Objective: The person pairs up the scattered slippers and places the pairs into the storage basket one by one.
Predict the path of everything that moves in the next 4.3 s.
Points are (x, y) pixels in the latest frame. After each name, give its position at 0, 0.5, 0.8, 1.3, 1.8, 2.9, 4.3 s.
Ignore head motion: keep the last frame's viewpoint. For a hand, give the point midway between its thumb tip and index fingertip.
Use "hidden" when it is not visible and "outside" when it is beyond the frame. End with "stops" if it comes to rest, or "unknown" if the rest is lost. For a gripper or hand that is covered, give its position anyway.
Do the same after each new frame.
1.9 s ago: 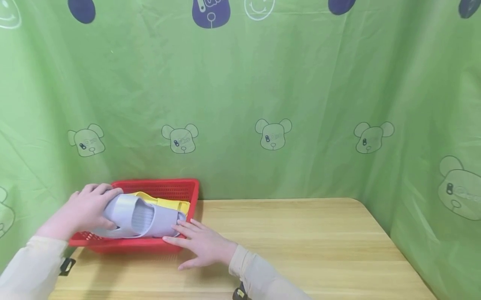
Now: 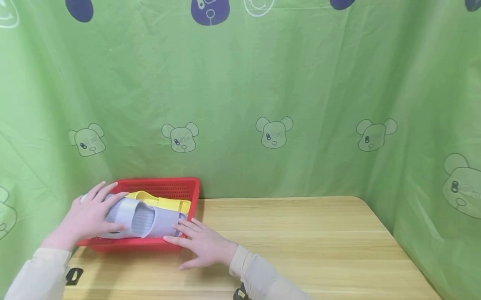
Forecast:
left hand: (142, 209) (141, 202) (139, 201) (136, 201) (134, 202) (131, 208) (131, 207)

